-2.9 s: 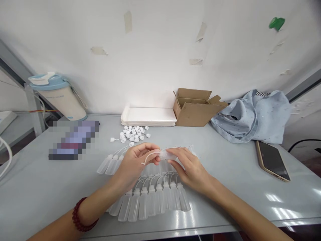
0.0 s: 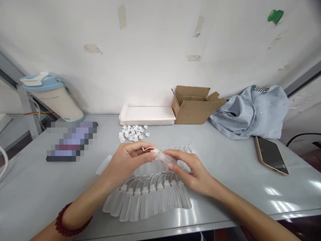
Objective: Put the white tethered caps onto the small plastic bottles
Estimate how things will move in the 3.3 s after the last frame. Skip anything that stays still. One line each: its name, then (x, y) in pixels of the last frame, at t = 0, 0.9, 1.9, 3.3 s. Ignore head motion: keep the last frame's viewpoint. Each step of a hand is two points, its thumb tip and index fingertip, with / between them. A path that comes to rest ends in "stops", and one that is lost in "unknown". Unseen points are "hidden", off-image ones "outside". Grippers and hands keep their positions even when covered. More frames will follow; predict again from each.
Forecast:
white needle-tip cap: (156, 153) (160, 159) (161, 161) (161, 163)
left hand: (158, 154)/(158, 151) (163, 161)/(162, 163) (164, 161)/(164, 162) (163, 165)/(164, 168)
right hand: (169, 165)/(162, 154) (172, 160)/(165, 156) (170, 157)/(167, 159) (173, 159)/(164, 163)

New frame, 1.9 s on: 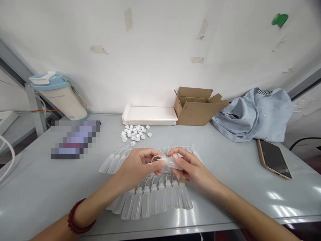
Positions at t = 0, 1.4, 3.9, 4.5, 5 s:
small translucent plastic bottle with tether: (173, 163) (172, 163) (180, 154) (180, 156) (176, 156)
white needle-tip cap: (164, 161) (164, 162) (173, 154) (172, 156) (166, 157)
right hand: (172, 157)/(169, 159) (175, 159)/(166, 163) (185, 154)/(175, 155) (184, 156)/(173, 155) (181, 159)/(173, 153)

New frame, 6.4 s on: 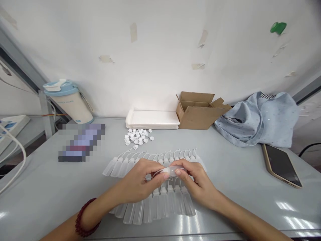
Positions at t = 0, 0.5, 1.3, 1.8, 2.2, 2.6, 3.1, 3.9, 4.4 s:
small translucent plastic bottle with tether: (174, 171) (171, 161) (189, 136) stops
small translucent plastic bottle with tether: (201, 163) (201, 163) (201, 163) (201, 163) (201, 163) (202, 164) (197, 149) (170, 182) (175, 174)
white needle-tip cap: (165, 171) (164, 161) (182, 134) stops
white needle-tip cap: (135, 147) (135, 147) (136, 145) (146, 142) (152, 147) (149, 151) (154, 153) (169, 166) (168, 167)
left hand: (168, 173)/(153, 185) (162, 166)/(160, 169) (134, 146)/(137, 147) (148, 142)/(148, 147) (155, 147)/(154, 150) (150, 145)/(154, 151) (155, 149)/(157, 152) (168, 161)/(171, 163) (166, 162)/(167, 163)
right hand: (176, 168)/(169, 175) (177, 155)/(173, 164) (191, 138)/(191, 134) (196, 139)/(197, 142) (201, 159)/(212, 163) (200, 160)/(211, 165) (195, 147)/(199, 152) (169, 183)/(170, 185) (173, 168)/(166, 171)

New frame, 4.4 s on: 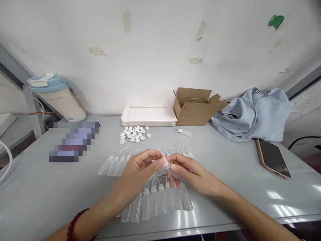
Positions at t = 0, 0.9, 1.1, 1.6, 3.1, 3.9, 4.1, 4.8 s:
small translucent plastic bottle with tether: (173, 171) (175, 171) (176, 173) (175, 165) (172, 176) (174, 165) (174, 166) (172, 169)
white needle-tip cap: (166, 164) (165, 164) (166, 167) (164, 166) (164, 184) (164, 170) stops
left hand: (164, 159)/(165, 161) (167, 165)/(170, 164) (168, 169)/(168, 170) (168, 168)/(168, 171) (156, 171)/(165, 176) (164, 173)/(167, 170) (165, 173)/(166, 172) (168, 172)/(164, 176)
right hand: (171, 165)/(163, 168) (174, 160)/(171, 163) (173, 165)/(170, 162) (172, 164)/(170, 163) (174, 165)/(173, 176) (174, 158)/(173, 168) (175, 157)/(174, 169) (171, 164)/(171, 171)

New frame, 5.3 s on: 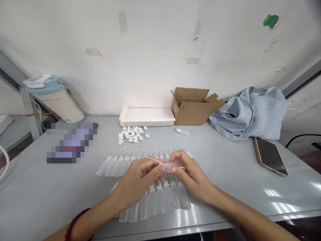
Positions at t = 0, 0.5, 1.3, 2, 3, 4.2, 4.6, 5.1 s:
small translucent plastic bottle with tether: (173, 167) (171, 170) (172, 169) (170, 165) (170, 164) (170, 166) (169, 166) (172, 156)
white needle-tip cap: (163, 167) (162, 171) (163, 169) (161, 168) (161, 166) (162, 168) (161, 169) (164, 157)
left hand: (166, 166)/(166, 180) (167, 176)/(169, 169) (166, 168)/(165, 183) (162, 172)/(161, 172) (162, 167)/(154, 184) (163, 171)/(158, 176) (162, 171)/(153, 184) (158, 163)/(157, 163)
right hand: (170, 166)/(169, 165) (170, 165)/(169, 167) (170, 167)/(170, 168) (172, 161)/(167, 166) (172, 161)/(166, 164) (169, 156)/(183, 168) (171, 160)/(173, 172) (175, 149)/(173, 158)

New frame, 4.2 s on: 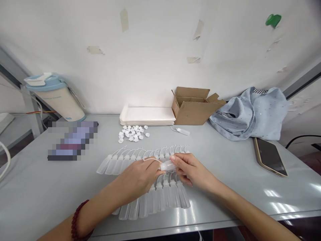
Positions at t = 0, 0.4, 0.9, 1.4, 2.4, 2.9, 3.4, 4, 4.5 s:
small translucent plastic bottle with tether: (170, 165) (169, 165) (171, 155) (184, 134) stops
small translucent plastic bottle with tether: hidden hidden hidden (191, 159) (191, 159) (191, 159) (191, 160) (190, 147) (171, 174)
white needle-tip cap: (162, 167) (161, 167) (164, 156) (177, 133) stops
white needle-tip cap: (120, 141) (120, 141) (120, 141) (121, 140) (123, 141) (130, 137) (134, 140) (144, 149) (157, 165)
left hand: (163, 170)/(158, 175) (162, 170)/(153, 183) (158, 162)/(157, 162) (120, 138)/(121, 135) (126, 141)/(123, 143) (132, 136)/(126, 141) (138, 141)/(133, 140) (149, 151)/(146, 150) (161, 170)/(161, 168)
right hand: (169, 155)/(182, 167) (170, 159)/(172, 171) (174, 148)/(173, 157) (186, 136)/(185, 132) (190, 133)/(188, 133) (192, 149)/(200, 156) (192, 158)/(204, 164) (188, 147)/(196, 153) (170, 182)/(166, 177)

